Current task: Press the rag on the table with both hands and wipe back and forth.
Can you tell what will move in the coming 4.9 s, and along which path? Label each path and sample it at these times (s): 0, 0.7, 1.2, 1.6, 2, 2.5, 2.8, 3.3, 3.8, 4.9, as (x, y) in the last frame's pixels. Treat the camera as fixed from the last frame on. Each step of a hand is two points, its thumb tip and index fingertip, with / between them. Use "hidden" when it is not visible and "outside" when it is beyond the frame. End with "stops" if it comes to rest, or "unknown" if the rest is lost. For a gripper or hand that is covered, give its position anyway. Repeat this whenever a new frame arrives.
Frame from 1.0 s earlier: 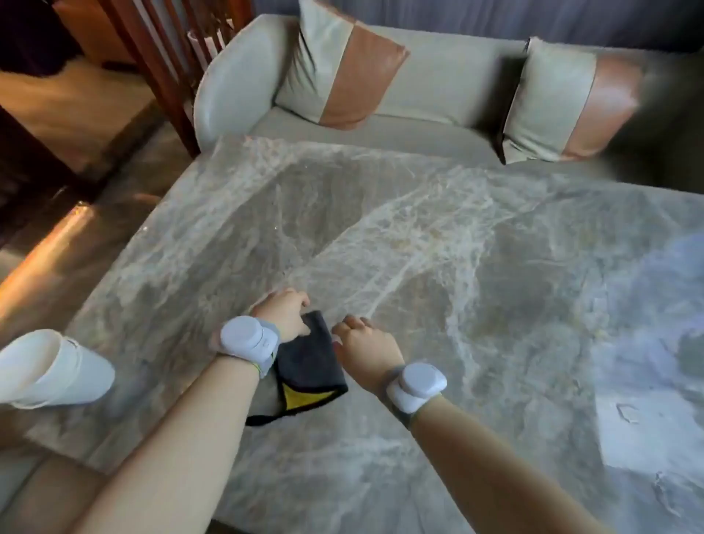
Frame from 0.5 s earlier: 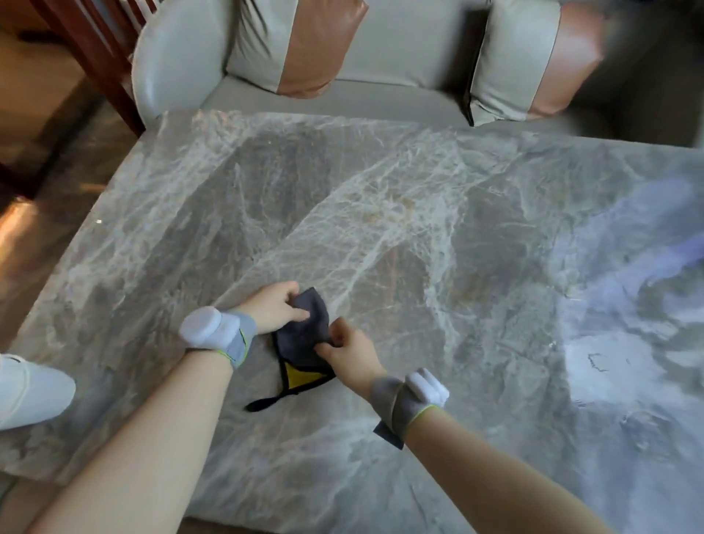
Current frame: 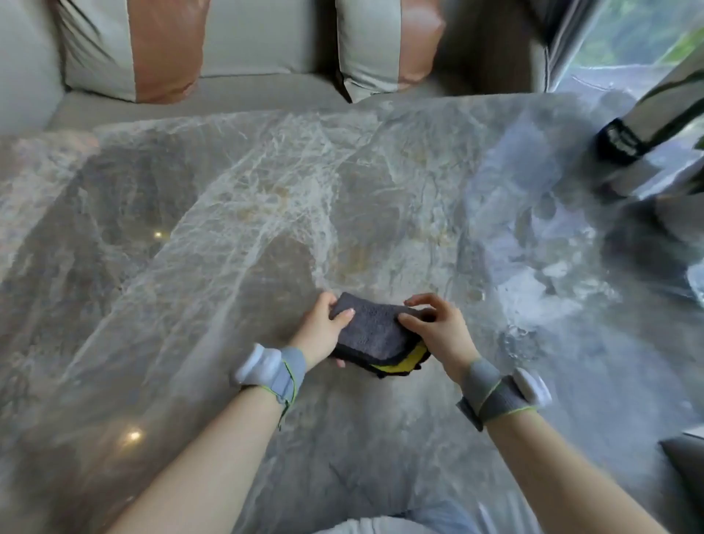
dark gray and yellow rag: (377, 334) (483, 366) (540, 273) (485, 321) (469, 257) (500, 141) (521, 175) (415, 162) (249, 157) (395, 186)
left hand: (351, 308)/(340, 311) (464, 385)/(466, 363) (521, 279)/(532, 251) (471, 335)/(468, 310) (454, 269)/(451, 252) (487, 149)/(492, 127) (511, 183)/(516, 159) (402, 170)/(406, 146) (240, 170)/(230, 148) (384, 199)/(384, 172)
right hand: (398, 317)/(404, 307) (474, 381)/(493, 349) (529, 283)/(548, 259) (471, 343)/(486, 315) (455, 274)/(471, 247) (492, 153)/(502, 133) (513, 190)/(525, 168) (407, 175)/(417, 151) (248, 171)/(246, 149) (390, 205)/(394, 178)

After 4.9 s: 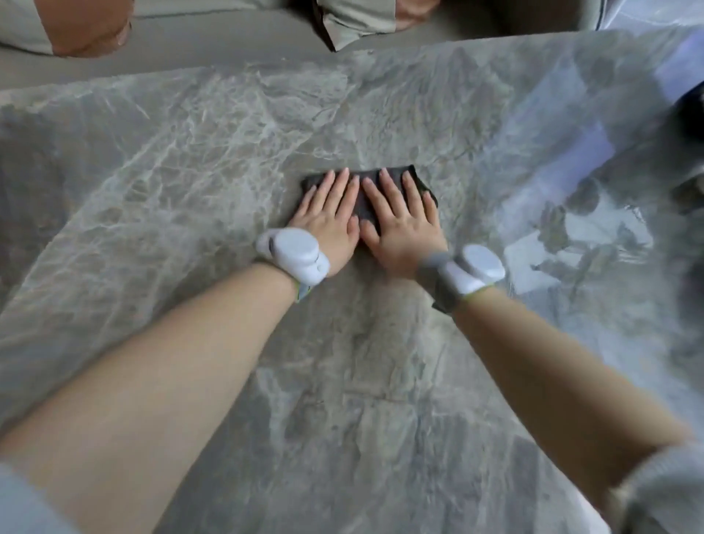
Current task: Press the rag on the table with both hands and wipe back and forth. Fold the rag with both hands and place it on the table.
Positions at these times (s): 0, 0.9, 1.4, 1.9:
dark gray and yellow rag: (366, 195) (509, 463) (503, 480) (381, 300)
left hand: (352, 212)/(352, 170) (495, 528)/(480, 461) (471, 445)/(459, 430) (340, 287)/(338, 273)
right hand: (360, 221)/(368, 179) (499, 514)/(504, 443) (523, 444)/(536, 435) (419, 281)/(415, 254)

